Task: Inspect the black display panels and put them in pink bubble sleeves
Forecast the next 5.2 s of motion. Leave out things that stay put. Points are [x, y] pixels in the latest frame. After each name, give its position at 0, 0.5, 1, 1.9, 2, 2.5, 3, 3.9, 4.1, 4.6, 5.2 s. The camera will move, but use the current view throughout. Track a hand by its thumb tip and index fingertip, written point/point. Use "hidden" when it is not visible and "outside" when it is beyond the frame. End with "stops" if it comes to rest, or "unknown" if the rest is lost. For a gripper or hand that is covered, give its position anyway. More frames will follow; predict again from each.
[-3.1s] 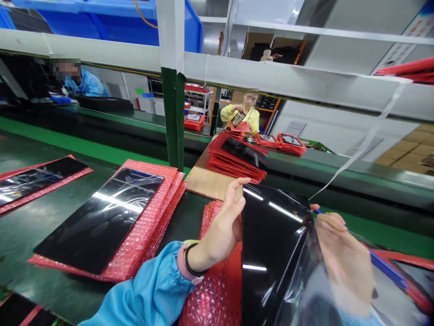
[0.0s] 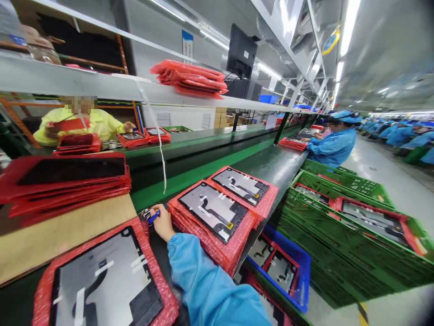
black display panel: [105, 285] [105, 285] [105, 285] [100, 307] [98, 308] [105, 294] [82, 263] [53, 231] [74, 217] [87, 215] [105, 206]
blue plastic pry tool: [154, 217] [157, 212] [156, 211] [163, 262] [161, 263] [160, 253] [188, 225] [146, 213] [132, 204] [150, 210] [167, 214]
right hand: [148, 209]/[150, 206] [146, 206]/[148, 203] [145, 207]/[146, 204] [126, 284]/[149, 282] [126, 286]/[148, 282] [129, 267]/[150, 271] [161, 210]/[157, 207] [100, 209]/[112, 197] [111, 194]/[94, 198] unknown

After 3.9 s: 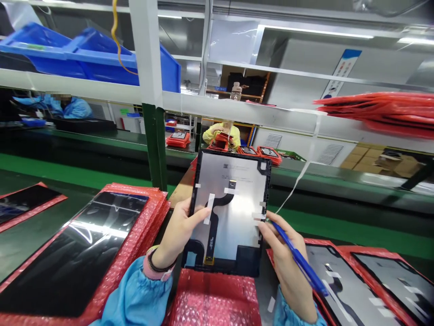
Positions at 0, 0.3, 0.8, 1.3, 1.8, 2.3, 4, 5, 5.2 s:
black display panel: [227, 213] [239, 212] [248, 218] [260, 219] [204, 190] [213, 195] [212, 242] [217, 230] [219, 229]
blue plastic pry tool: [298, 257] [295, 241] [308, 260] [322, 281] [264, 267] [264, 271] [296, 280] [267, 277] [277, 282]
left hand: [212, 208]/[210, 213] [209, 217]/[228, 210] [234, 274]/[251, 285] [204, 193]/[200, 197] [164, 190]/[163, 191] [167, 189]/[167, 187] [175, 191]/[177, 201] [178, 213]/[188, 221] [181, 219]/[190, 226]
right hand: [260, 221]/[262, 212] [282, 219]/[255, 207] unknown

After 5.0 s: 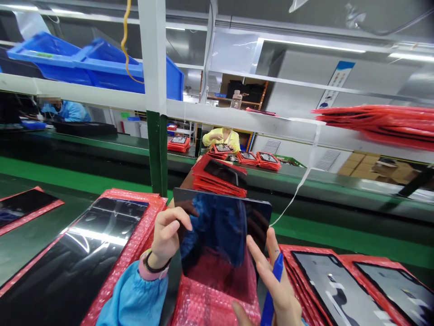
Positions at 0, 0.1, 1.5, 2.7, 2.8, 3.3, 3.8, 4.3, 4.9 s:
black display panel: [220, 240] [222, 239] [265, 265] [244, 270] [244, 269] [245, 272] [242, 271] [239, 277] [219, 299]
blue plastic pry tool: [273, 290] [282, 295] [317, 262] [310, 258] [310, 259] [308, 258] [303, 254] [294, 251] [254, 261]
left hand: [180, 222]/[191, 230] [184, 229]/[192, 236] [245, 301]/[224, 232] [212, 220]/[215, 195] [215, 219]/[213, 194] [215, 216]/[212, 192] [211, 216]/[214, 194] [208, 217]/[213, 195] [183, 274]/[185, 260]
right hand: [237, 282]/[255, 262] [247, 280]/[253, 273] [292, 244]/[306, 237] [278, 236]/[287, 232] [279, 237]/[288, 233] [279, 234]/[287, 233] [271, 229]/[279, 226] [260, 232]/[272, 219] [239, 252]/[244, 243]

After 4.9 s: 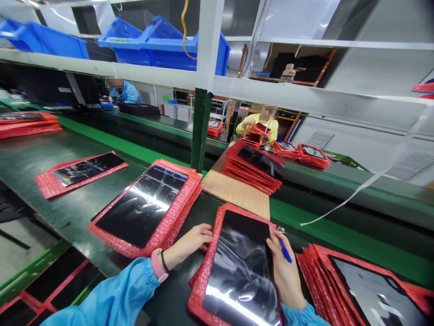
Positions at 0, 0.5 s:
blue plastic pry tool: [284, 250] [283, 259]
left hand: [215, 239]/[215, 229] [230, 237]/[227, 228]

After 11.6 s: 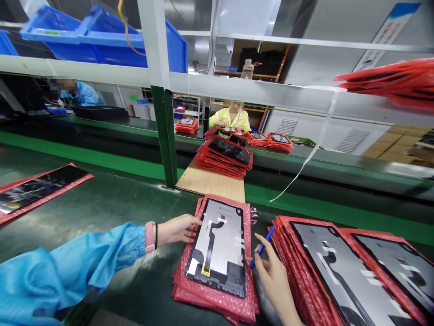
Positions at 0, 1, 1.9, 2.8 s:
black display panel: hidden [191, 245] [228, 200] [230, 199]
blue plastic pry tool: [262, 246] [243, 237] [263, 217] [292, 233]
right hand: [254, 252]/[254, 237] [233, 246]/[233, 237] [250, 205]/[250, 197] [289, 211]/[277, 218]

